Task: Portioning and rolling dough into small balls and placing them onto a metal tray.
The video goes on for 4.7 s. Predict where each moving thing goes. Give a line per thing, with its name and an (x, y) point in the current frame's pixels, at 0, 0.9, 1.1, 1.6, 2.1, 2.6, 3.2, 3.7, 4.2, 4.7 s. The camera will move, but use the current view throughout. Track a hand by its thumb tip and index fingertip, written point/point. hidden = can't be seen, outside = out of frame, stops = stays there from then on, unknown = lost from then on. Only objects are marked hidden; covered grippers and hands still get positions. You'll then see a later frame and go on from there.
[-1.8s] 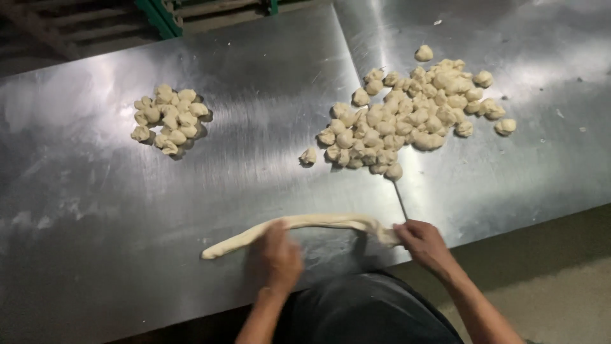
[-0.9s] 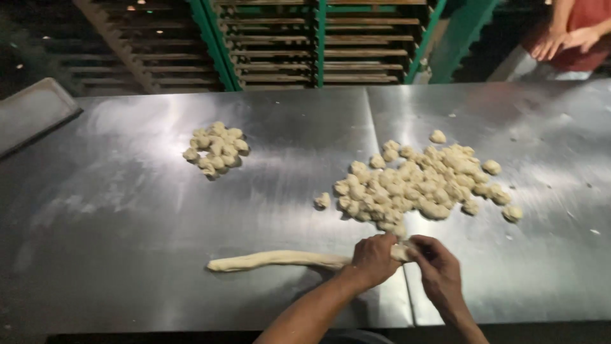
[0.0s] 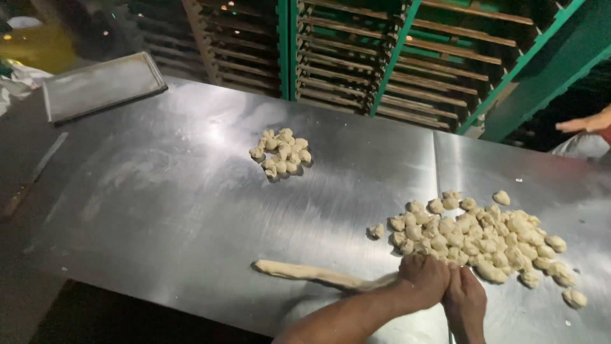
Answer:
long dough rope: (348, 282) (335, 275) (338, 273) (309, 265) (313, 265) (333, 270) (325, 267) (301, 262) (330, 270) (338, 261)
left hand: (439, 276)/(435, 275) (405, 253)/(407, 242) (416, 277)/(419, 242) (396, 260)/(389, 261) (382, 265)/(372, 249) (401, 281)/(399, 263) (409, 266)/(402, 266) (373, 249)/(376, 243) (408, 263)/(402, 265) (360, 234)/(361, 233)
right hand: (456, 264)/(451, 274) (481, 273)/(476, 262) (428, 277)/(425, 269) (407, 293)/(412, 294) (529, 287)/(537, 273) (412, 274)/(411, 267) (419, 246)/(417, 254) (404, 262)/(411, 238) (408, 243)/(401, 245) (412, 244)/(413, 237)

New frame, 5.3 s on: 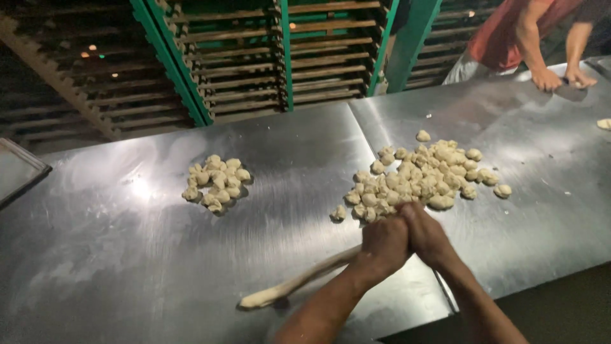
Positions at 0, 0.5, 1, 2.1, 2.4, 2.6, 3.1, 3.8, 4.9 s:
long dough rope: (320, 269) (294, 285) (324, 271) (335, 268) (369, 256) (374, 261) (362, 258) (364, 259) (374, 250)
left hand: (412, 236)/(405, 238) (349, 224)/(344, 227) (383, 238)/(380, 241) (383, 232)/(385, 205) (427, 237)/(424, 233) (435, 248)/(432, 251) (367, 229)/(363, 211) (425, 226)/(420, 230) (420, 231)/(415, 235)
right hand: (402, 214)/(396, 209) (382, 257)/(387, 274) (395, 219)/(397, 216) (404, 239)/(405, 219) (434, 218)/(434, 212) (435, 222)/(428, 229) (394, 263)/(388, 259) (432, 213)/(429, 217) (424, 213)/(425, 226)

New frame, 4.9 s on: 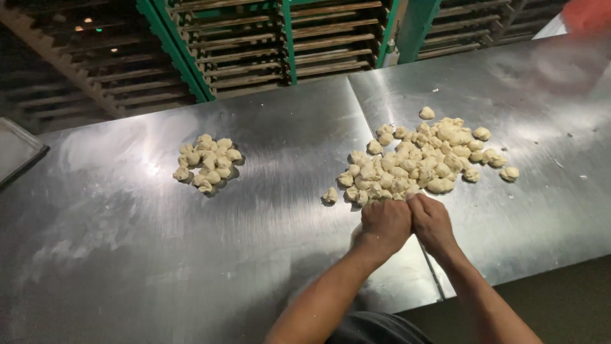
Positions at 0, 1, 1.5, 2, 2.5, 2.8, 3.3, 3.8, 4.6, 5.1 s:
long dough rope: (358, 232) (370, 248) (375, 255) (379, 227) (382, 201) (417, 205) (403, 219) (436, 206) stops
left hand: (407, 215)/(401, 219) (416, 230)/(412, 234) (374, 230)/(381, 194) (440, 239)/(434, 239) (382, 218)/(380, 195) (419, 211)/(420, 199) (446, 210)/(442, 213) (430, 208)/(431, 185) (395, 213)/(390, 211) (434, 214)/(422, 212)
right hand: (412, 195)/(414, 209) (424, 210)/(421, 222) (400, 218)/(409, 195) (440, 216)/(432, 219) (427, 231)/(432, 227) (447, 203)/(445, 192) (459, 197)/(455, 211) (442, 210)/(442, 196) (426, 252)/(429, 253) (453, 201)/(455, 194)

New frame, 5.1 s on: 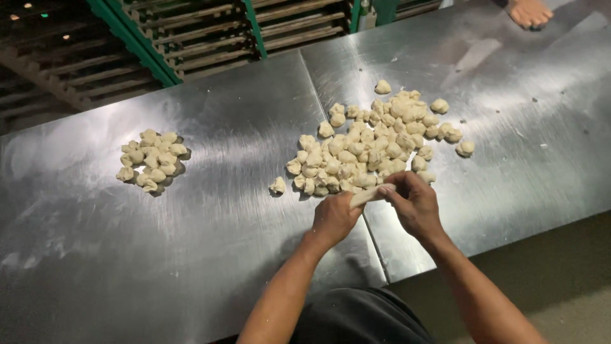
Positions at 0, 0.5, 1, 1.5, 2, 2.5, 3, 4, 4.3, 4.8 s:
long dough rope: (365, 196) (343, 204) (323, 212) (305, 219) (249, 280) outside hidden hidden hidden hidden
handful of dough pieces: (161, 165) (161, 165) (161, 165) (161, 165) (161, 165) (161, 165) (161, 165) (161, 165) (171, 165) (186, 157)
left hand: (366, 204)/(356, 202) (376, 209)/(375, 212) (371, 211)/(370, 216) (325, 221)/(305, 216) (250, 274)/(241, 266) outside outside (151, 226)/(153, 226) (157, 178)/(157, 182) (193, 165)/(188, 158)
right hand: (380, 191)/(384, 183) (387, 195)/(383, 205) (378, 195)/(377, 204) (370, 217)/(359, 189) (316, 270)/(305, 256) (275, 277)/(268, 265) (279, 249)/(280, 248) (201, 162)/(205, 162) (185, 145)/(187, 141) (197, 148)/(202, 150)

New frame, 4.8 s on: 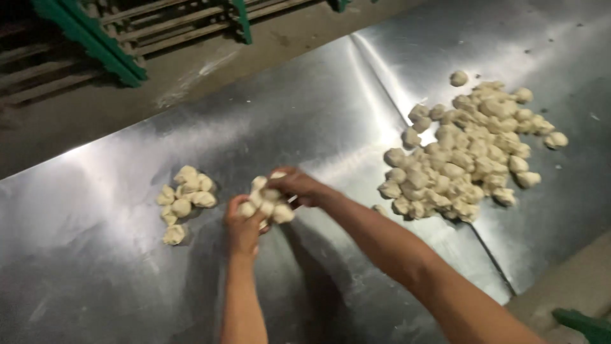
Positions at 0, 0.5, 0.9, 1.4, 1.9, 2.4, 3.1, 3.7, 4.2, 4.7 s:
handful of dough pieces: (184, 198) (184, 198) (184, 198) (194, 194) (408, 188) hidden hidden hidden hidden hidden
left hand: (270, 207)/(256, 197) (366, 180)/(356, 161) (212, 254)/(184, 246) (198, 222)/(179, 191) (377, 204)/(376, 159) (381, 310)/(373, 297) outside outside outside outside
right hand: (270, 184)/(271, 184) (562, 138)/(563, 134) (254, 157)/(255, 152) (204, 213)/(187, 189) (432, 199)/(444, 161) (421, 260)/(417, 242) (418, 201)/(395, 180) (382, 171)/(364, 163) (445, 202)/(434, 186) (483, 167)/(478, 153)

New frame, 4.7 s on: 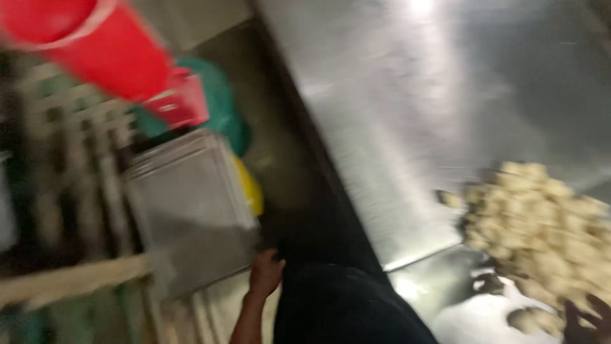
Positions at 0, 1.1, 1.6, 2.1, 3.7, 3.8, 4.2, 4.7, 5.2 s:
stack of metal trays: (194, 215) (179, 224) (191, 233) (262, 180) (363, 97) stops
small dough ball: (451, 200) (451, 200) (451, 200) (451, 200) (444, 220) (433, 232) (391, 274) outside hidden
small dough ball: hidden hidden hidden hidden hidden hidden (476, 208) (391, 224) hidden
left hand: (280, 261)/(276, 253) (176, 297)/(178, 294) (171, 302)/(179, 305) (229, 257)/(231, 251) unknown
right hand: (534, 286)/(554, 283) (244, 262)/(259, 257) (246, 222)/(260, 233) (329, 197)/(335, 205) (444, 155)/(459, 151) (446, 184)/(460, 186) (425, 271)/(413, 267) outside (453, 307)/(463, 303)

